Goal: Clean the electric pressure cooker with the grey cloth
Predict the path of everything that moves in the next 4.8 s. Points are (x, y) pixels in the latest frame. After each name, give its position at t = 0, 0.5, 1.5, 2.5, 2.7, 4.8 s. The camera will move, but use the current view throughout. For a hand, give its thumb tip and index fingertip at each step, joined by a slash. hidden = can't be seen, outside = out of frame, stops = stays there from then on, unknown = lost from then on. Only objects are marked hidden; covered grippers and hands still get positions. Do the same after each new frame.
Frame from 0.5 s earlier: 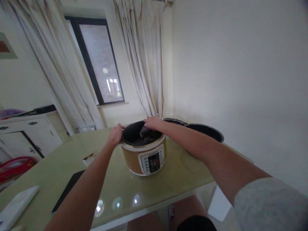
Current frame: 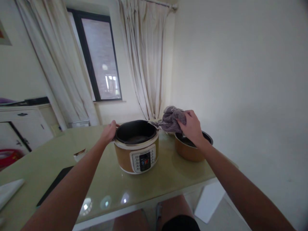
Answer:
grey cloth: (172, 120) (167, 143) (173, 152) stops
copper-coloured inner pot: (193, 147) (193, 147) (190, 124) (135, 124) (136, 127) (139, 130)
white and brown cooker lid: (166, 129) (166, 129) (166, 129) (166, 129) (166, 129) (179, 106)
left hand: (114, 120)/(120, 127) (116, 120)/(120, 128) (143, 139)/(141, 141) (119, 120)/(116, 113) (119, 123)/(120, 119) (145, 130)/(145, 129)
right hand: (177, 118)/(178, 116) (167, 150)/(163, 143) (192, 133)/(197, 134) (140, 136)/(143, 131) (139, 137)/(142, 135) (190, 114)/(190, 112)

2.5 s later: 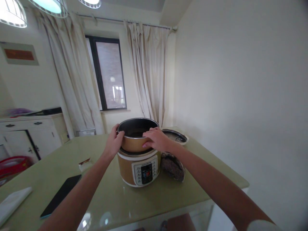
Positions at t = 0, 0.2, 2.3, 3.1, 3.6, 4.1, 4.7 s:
copper-coloured inner pot: (138, 135) (138, 137) (140, 142) (140, 142) hidden hidden hidden
white and brown cooker lid: (175, 137) (175, 137) (179, 117) (141, 117) (138, 130) (136, 135) (139, 140)
left hand: (123, 130)/(120, 124) (123, 134)/(124, 129) (147, 140)/(147, 139) (130, 113)/(134, 118) (142, 115)/(137, 113) (140, 123)/(141, 120) (142, 128)/(142, 125)
right hand: (142, 146)/(145, 142) (142, 148)/(145, 145) (192, 125)/(192, 123) (162, 134)/(154, 139) (173, 141)/(171, 143) (173, 151)/(172, 153) (172, 155)/(170, 157)

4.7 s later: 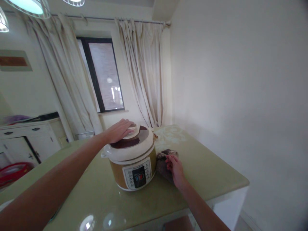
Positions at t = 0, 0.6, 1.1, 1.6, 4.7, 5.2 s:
grey cloth: (165, 166) (165, 166) (165, 166) (165, 166) (166, 147) (194, 141)
gold and white pressure cooker body: (134, 168) (134, 168) (134, 168) (134, 168) (141, 167) (166, 156)
white and brown cooker lid: (130, 142) (131, 142) (131, 142) (132, 143) (139, 141) (166, 134)
left hand: (134, 130)/(134, 126) (134, 131)/(136, 127) (134, 131)/(136, 128) (135, 131)/(136, 128) (135, 181)/(118, 163) (160, 169)/(145, 148)
right hand: (167, 155)/(166, 157) (166, 156)/(166, 159) (167, 158)/(167, 159) (168, 160)/(168, 161) (166, 142)/(162, 143) (194, 141)/(191, 139)

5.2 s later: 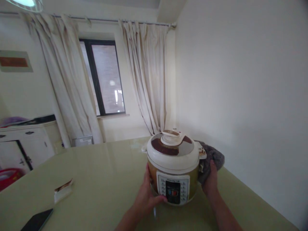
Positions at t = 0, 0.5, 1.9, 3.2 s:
grey cloth: (210, 160) (220, 171) (92, 195) (85, 200)
gold and white pressure cooker body: (173, 181) (190, 163) (190, 161) (190, 161)
white and brown cooker lid: (172, 148) (188, 138) stops
left hand: (165, 199)/(146, 165) (183, 175)/(169, 156) (88, 189)/(72, 181) (135, 195)/(132, 185)
right hand: (208, 160)/(203, 155) (216, 168)/(216, 167) (199, 179)/(201, 172) (211, 181)/(211, 171)

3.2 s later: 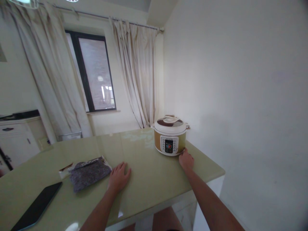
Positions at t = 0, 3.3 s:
gold and white pressure cooker body: (170, 141) (142, 166)
white and brown cooker lid: (170, 125) (141, 140)
left hand: (129, 169)/(126, 164) (117, 172)/(116, 162)
right hand: (183, 154)/(185, 149) (162, 149)/(157, 148)

